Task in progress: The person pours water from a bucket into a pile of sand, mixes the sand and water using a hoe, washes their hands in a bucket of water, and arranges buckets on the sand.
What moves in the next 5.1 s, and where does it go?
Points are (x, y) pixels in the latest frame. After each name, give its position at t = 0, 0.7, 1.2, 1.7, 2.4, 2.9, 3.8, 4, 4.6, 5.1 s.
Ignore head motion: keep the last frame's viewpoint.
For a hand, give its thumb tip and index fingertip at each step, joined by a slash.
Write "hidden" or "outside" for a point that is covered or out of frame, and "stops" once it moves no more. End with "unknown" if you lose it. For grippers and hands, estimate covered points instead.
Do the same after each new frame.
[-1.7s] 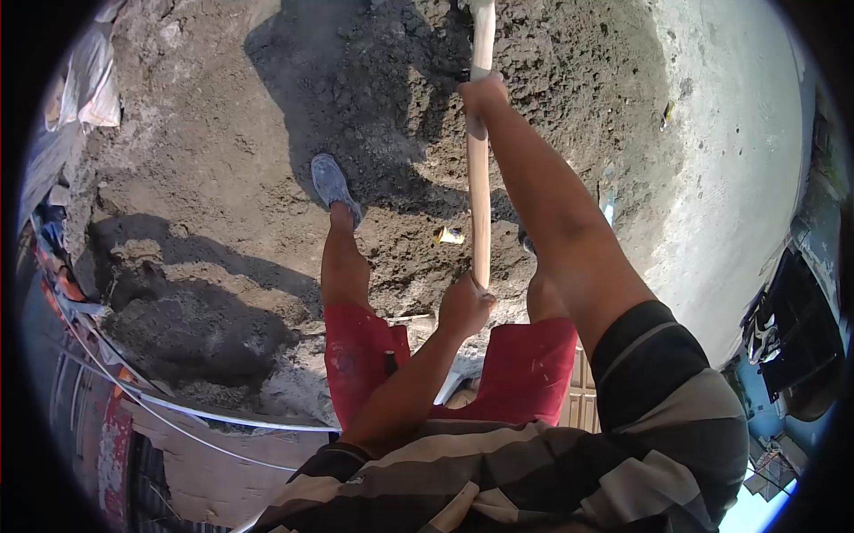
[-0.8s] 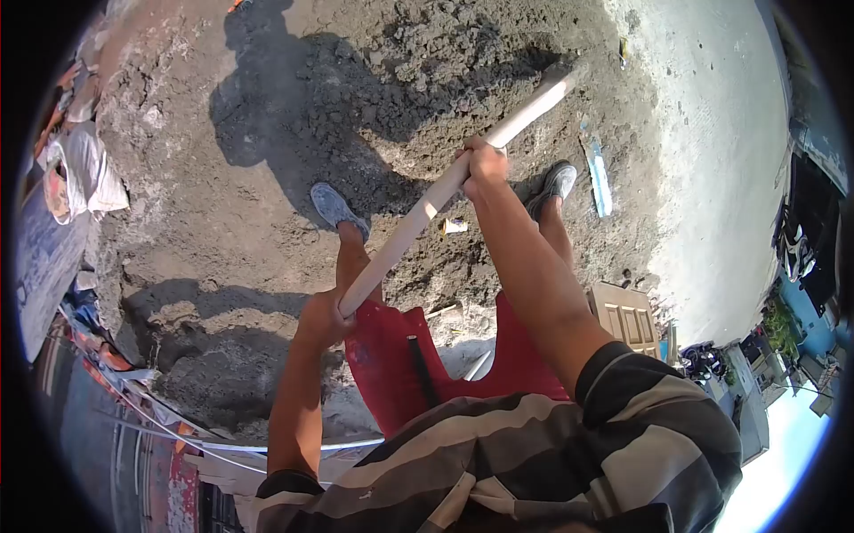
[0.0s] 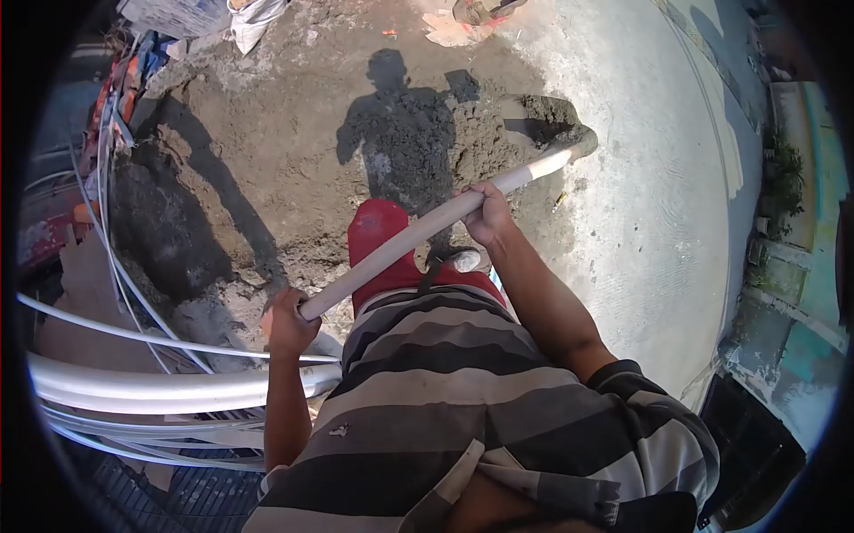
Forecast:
wooden-handled hoe: (456, 209) (444, 120) (501, 35) (487, 68) (470, 99) (462, 118) (433, 116) (425, 136) (436, 97) (471, 98)
left hand: (316, 316)/(308, 303) (361, 288)/(346, 277) (540, 141)/(527, 147) (594, 159)/(578, 163) (572, 83)/(573, 87) (560, 80)/(566, 84) (520, 100)/(520, 105) (495, 119)/(495, 126) (515, 94)/(517, 98) (566, 94)/(566, 97)
right hand: (475, 185)/(472, 187) (442, 103)/(443, 106) (507, 45)/(506, 52) (471, 62)/(470, 63) (477, 110)/(473, 108) (473, 125)/(466, 120) (413, 126)/(411, 126) (396, 145)/(396, 139) (415, 103)/(414, 100) (465, 110)/(455, 106)

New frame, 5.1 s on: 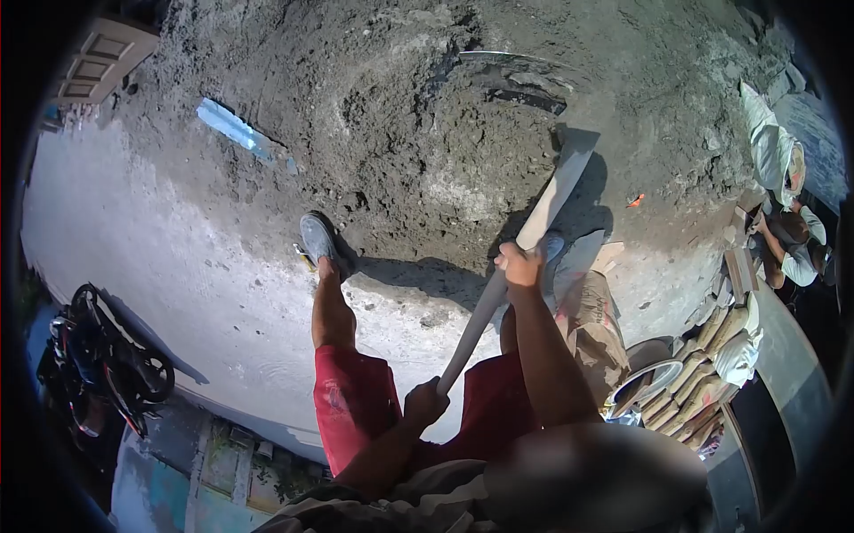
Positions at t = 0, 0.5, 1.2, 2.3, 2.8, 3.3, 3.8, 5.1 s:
wooden-handled hoe: (518, 253) (462, 168) (424, 125) (390, 168) (556, 224) (416, 265) (506, 280) (442, 277)
left hand: (443, 388)/(439, 382) (462, 320)/(450, 310) (487, 275)/(474, 267) (500, 288)/(497, 272) (610, 434)/(609, 411) (377, 433)/(372, 423) (374, 393)/(367, 376) (305, 385)/(305, 371)
right hand: (506, 234)/(522, 222) (456, 121)/(487, 111) (398, 73)/(419, 54) (363, 139)/(382, 108) (533, 257)/(547, 225) (424, 196)/(435, 192) (574, 198)/(575, 199) (519, 236)/(518, 236)

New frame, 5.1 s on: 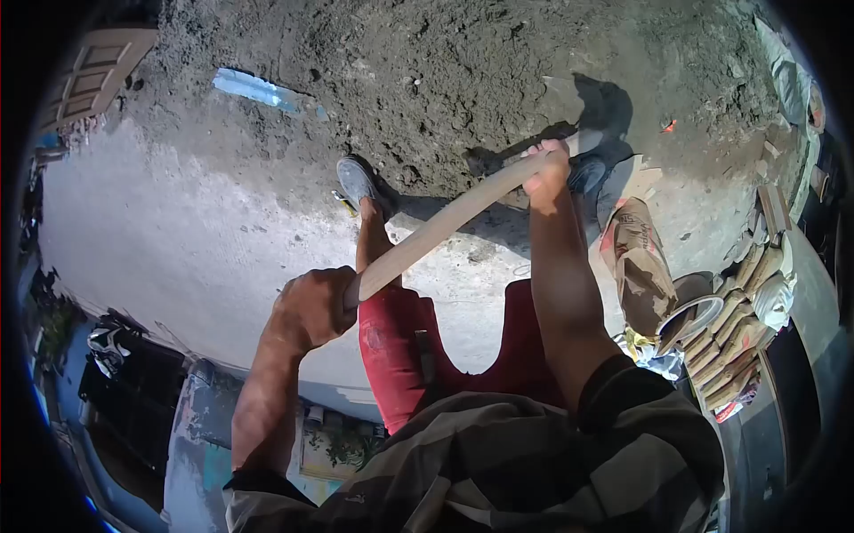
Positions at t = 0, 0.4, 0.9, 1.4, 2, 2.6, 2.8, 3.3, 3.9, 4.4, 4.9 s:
wooden-handled hoe: (500, 184) (508, 227) (561, 191) (562, 192) (543, 158) (544, 98) (555, 118) (495, 51) (437, 58) (428, 126) (489, 139)
left hand: (367, 307)/(367, 291) (332, 378)/(328, 369) (398, 308)/(390, 296) (395, 320)/(379, 311) (421, 268)/(413, 255) (477, 247)/(469, 241) (483, 296)/(475, 294) (496, 205)/(486, 199) (527, 194)/(507, 196) (631, 325)/(621, 311) (674, 313)/(660, 306)
right hand: (567, 148)/(565, 150) (523, 189)/(523, 189) (582, 145)/(582, 148) (568, 167)/(569, 163) (544, 128)/(547, 133) (535, 75)/(547, 83) (532, 117)/(547, 112) (499, 29)/(518, 34) (427, 25)/(451, 8) (493, 143)/(504, 114) (526, 156)/(533, 123)

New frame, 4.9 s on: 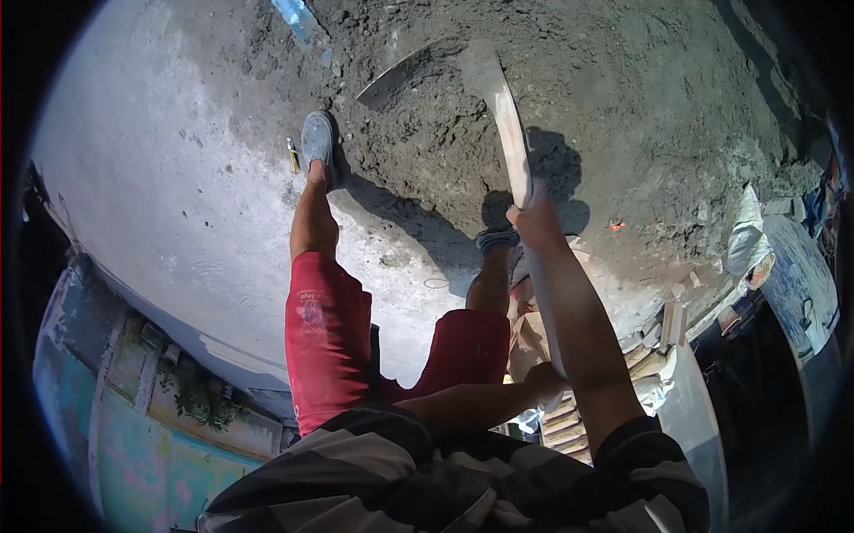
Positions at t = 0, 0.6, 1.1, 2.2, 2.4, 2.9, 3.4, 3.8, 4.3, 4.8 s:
wooden-handled hoe: (523, 197) (570, 155) outside hidden hidden hidden hidden hidden hidden hidden
left hand: (574, 383)/(560, 373) (513, 308)/(504, 295) unknown
right hand: (510, 208)/(530, 183) (552, 115)/(562, 99) (547, 397)/(543, 398) (725, 317)/(723, 316) (749, 304)/(748, 301) (762, 284)/(758, 283) (827, 343)/(826, 344) (828, 364)/(826, 365) (817, 301)/(811, 299) (804, 296)/(801, 293)

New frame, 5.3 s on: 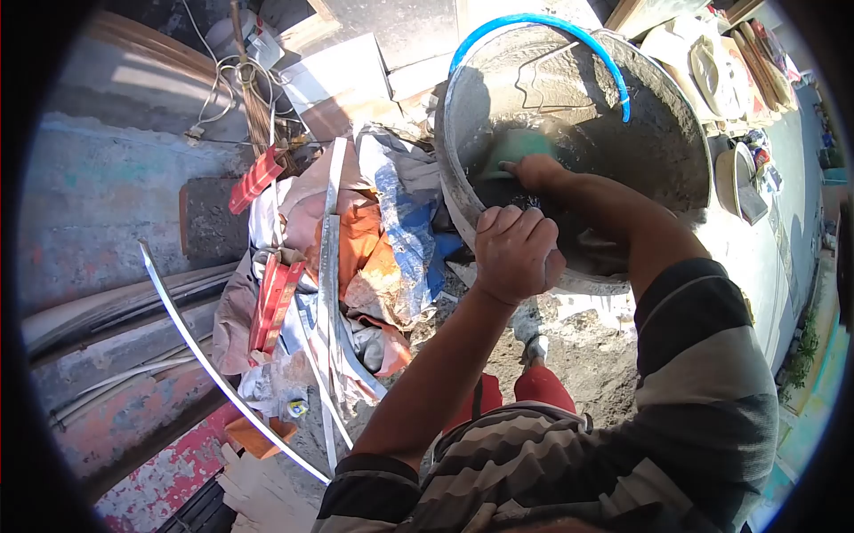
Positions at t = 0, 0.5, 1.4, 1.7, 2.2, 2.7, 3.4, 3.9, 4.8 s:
grey-green plastic bucket: (514, 169) (577, 152) (734, 465) (650, 501) (622, 510) (669, 472) (684, 465) (678, 464) (672, 476)
left hand: (546, 244)/(542, 241) (554, 242)/(548, 237) (551, 238)/(544, 226) (626, 398)/(625, 391) (636, 503)/(626, 491) (669, 467)/(665, 461) (678, 467)/(674, 461) (674, 467)/(672, 461) (670, 479)/(671, 470)
right hand: (523, 173)/(508, 164) (636, 146)/(630, 144) (710, 501)/(716, 492) (633, 518)/(634, 516) (605, 522)/(602, 522) (653, 489)/(650, 490) (669, 447)/(668, 440) (678, 462)/(676, 455) (670, 463)/(670, 460)

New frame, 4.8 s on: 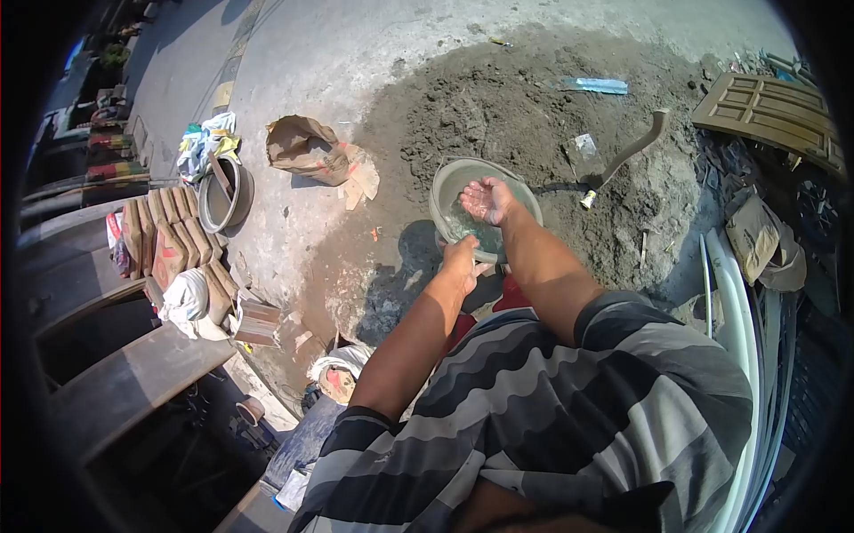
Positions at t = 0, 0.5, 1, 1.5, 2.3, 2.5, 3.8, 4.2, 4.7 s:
grey-green plastic bucket: (483, 211) (505, 203) (501, 199) (492, 197) (487, 202) (493, 205) (454, 227) (452, 227) (447, 231)
left hand: (477, 243)/(468, 234) (500, 230)/(498, 228) (493, 226)/(487, 223) (484, 227)/(481, 225) (483, 230)/(481, 226) (486, 231)/(483, 228) (453, 252)/(456, 250) (451, 256)/(454, 252) (443, 261)/(446, 260)
right hand: (485, 181)/(475, 189) (505, 187)/(496, 196) (494, 190)/(491, 202) (487, 195)/(484, 205) (502, 171)/(498, 178) (486, 203)/(489, 211) (454, 195)/(449, 206) (451, 194)/(443, 202) (442, 211)/(436, 220)

